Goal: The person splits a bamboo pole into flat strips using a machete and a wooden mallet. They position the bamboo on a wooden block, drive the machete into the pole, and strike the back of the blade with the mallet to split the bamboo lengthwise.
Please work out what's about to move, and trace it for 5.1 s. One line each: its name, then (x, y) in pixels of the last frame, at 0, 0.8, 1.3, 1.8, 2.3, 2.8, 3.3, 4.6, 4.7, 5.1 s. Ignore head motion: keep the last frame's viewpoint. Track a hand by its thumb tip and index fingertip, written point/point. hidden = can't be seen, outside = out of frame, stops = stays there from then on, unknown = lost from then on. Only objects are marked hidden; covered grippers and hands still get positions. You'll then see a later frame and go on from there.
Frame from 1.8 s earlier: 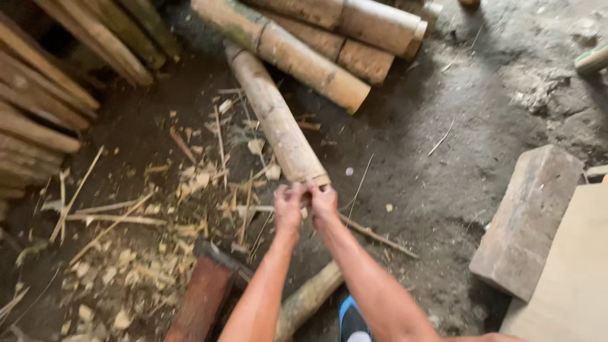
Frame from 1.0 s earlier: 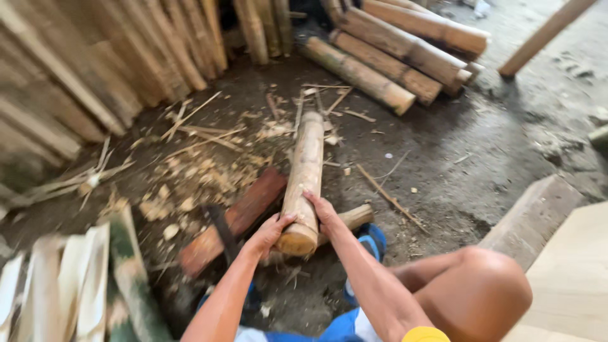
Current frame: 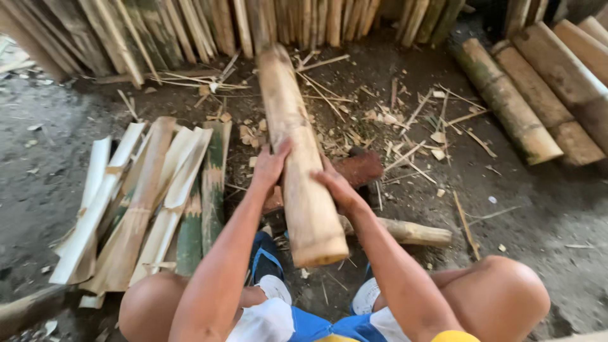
thick bamboo pole: (299, 157) (262, 145) (224, 129) (235, 115) (258, 102) (255, 97) (251, 99) (210, 117) (208, 121) (216, 110)
blue-handled machete: (301, 208) (301, 208) (305, 210) (338, 193) (328, 170) (319, 164) (322, 174) (331, 193) (333, 194) (302, 176)
left hand: (288, 142)/(272, 137) (288, 169)/(268, 144) (262, 147)/(214, 132) (270, 151)/(219, 121) (298, 135)/(236, 112) (295, 130)/(231, 107) (292, 133)/(231, 112) (256, 141)/(190, 138) (256, 142)/(189, 134) (260, 130)/(190, 128)
right hand: (312, 169)/(310, 153) (281, 171)/(292, 173) (299, 230)/(308, 226) (331, 215)/(333, 216) (328, 197)/(336, 187) (327, 191)/(339, 180) (328, 197)/(337, 192) (337, 217)/(343, 216) (332, 211)/(340, 214) (313, 211)/(320, 200)

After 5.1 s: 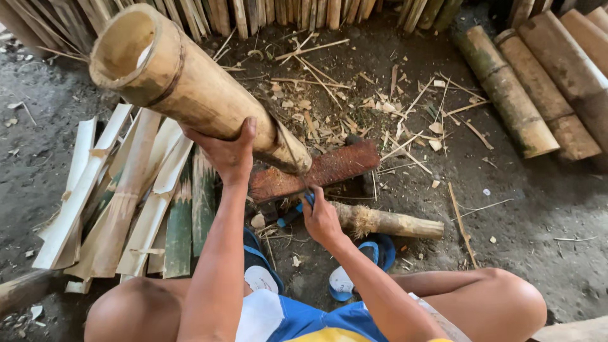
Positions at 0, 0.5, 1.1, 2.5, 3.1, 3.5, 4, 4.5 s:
thick bamboo pole: (204, 97) (206, 110) (203, 107) (230, 91) (200, 96) (199, 106) (189, 111) (195, 96)
blue-handled machete: (296, 166) (321, 182) (323, 179) (321, 184) (311, 170) (318, 181) (320, 180) (313, 182)
left hand: (251, 119)/(178, 116) (244, 132)/(176, 129) (248, 133)/(182, 126) (271, 129)/(206, 106) (251, 132)/(186, 114) (247, 137)/(185, 125) (243, 143)/(185, 126) (246, 137)/(184, 124)
right hand: (307, 202)/(314, 191) (320, 206)/(329, 206) (322, 202)/(331, 202) (327, 212)/(334, 209) (313, 197)/(321, 197) (318, 204)/(326, 202) (323, 207)/(330, 208) (316, 203)/(324, 199)

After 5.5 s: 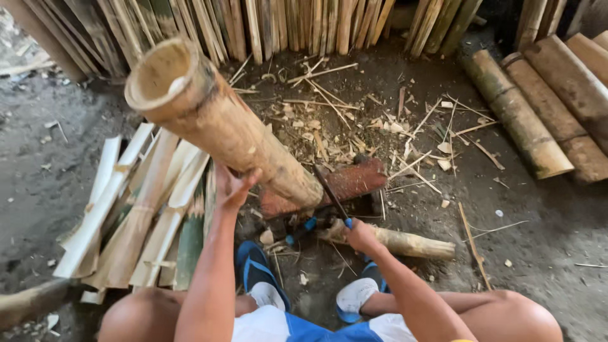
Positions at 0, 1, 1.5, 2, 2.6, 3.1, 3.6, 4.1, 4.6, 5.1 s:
thick bamboo pole: (230, 131) (219, 122) (234, 126) (225, 118) (235, 123) (244, 109) (225, 115) (220, 117) (214, 138) (214, 123)
blue-handled machete: (335, 201) (333, 196) (328, 193) (329, 187) (325, 180) (326, 185) (335, 200) (318, 197) (334, 199) (324, 204)
left hand: (261, 168)/(229, 136) (259, 152)/(201, 141) (267, 155)/(214, 132) (258, 157)/(211, 126) (257, 164)/(235, 127) (265, 158)/(232, 122) (271, 149)/(210, 128) (263, 147)/(201, 139) (263, 162)/(202, 153) (275, 170)/(228, 151)
right hand: (342, 225)/(346, 227) (334, 221)/(341, 219) (330, 216)/(338, 214) (334, 215)/(340, 215) (338, 217)/(345, 216) (341, 220)/(346, 218) (340, 232)/(350, 223) (321, 217)/(329, 206) (340, 230)/(348, 225) (327, 225)/(335, 215)

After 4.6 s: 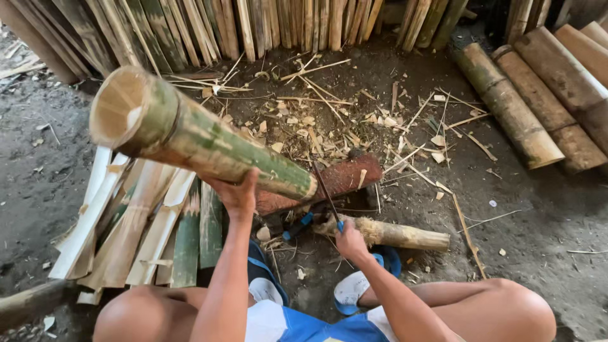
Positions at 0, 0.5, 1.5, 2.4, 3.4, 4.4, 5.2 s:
thick bamboo pole: (207, 141) (207, 126) (202, 126) (214, 118) (336, 174) (213, 133) (196, 143)
blue-handled machete: (330, 199) (319, 204) (325, 192) (323, 198) (341, 138) (321, 200) (302, 196)
left hand: (257, 163)/(196, 156) (269, 171)/(222, 153) (270, 174)/(229, 146) (269, 175)/(255, 152) (280, 173)/(307, 176) (266, 170)/(208, 151) (256, 167)/(201, 167)
right hand: (337, 230)/(344, 225) (323, 224)/(330, 214) (333, 225)/(341, 220) (332, 223)/(337, 219) (346, 199)/(346, 199) (331, 230)/(336, 224) (313, 231)/(322, 219)

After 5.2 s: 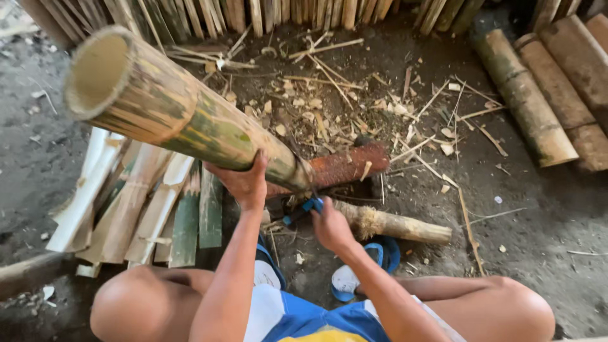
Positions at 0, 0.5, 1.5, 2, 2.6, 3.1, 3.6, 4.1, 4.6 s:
thick bamboo pole: (199, 122) (215, 110) (201, 118) (200, 101) (196, 114) (195, 112) (197, 117) (195, 117) (204, 97)
blue-handled machete: (308, 181) (308, 180) (311, 177) (323, 187) (309, 178) (312, 185) (321, 195) (323, 197) (328, 181)
left hand: (262, 149)/(205, 147) (275, 145)/(210, 145) (253, 170)/(231, 143) (259, 156)/(211, 125) (257, 142)/(193, 140) (254, 143)/(193, 147) (255, 151)/(196, 140) (249, 161)/(206, 139) (257, 157)/(226, 119)
right hand: (317, 216)/(327, 205) (315, 212)/(325, 202) (327, 213)/(333, 210) (325, 217)/(329, 222) (317, 209)/(325, 195) (324, 216)/(333, 207) (327, 213)/(333, 205) (332, 213)/(336, 206) (328, 213)/(331, 212)

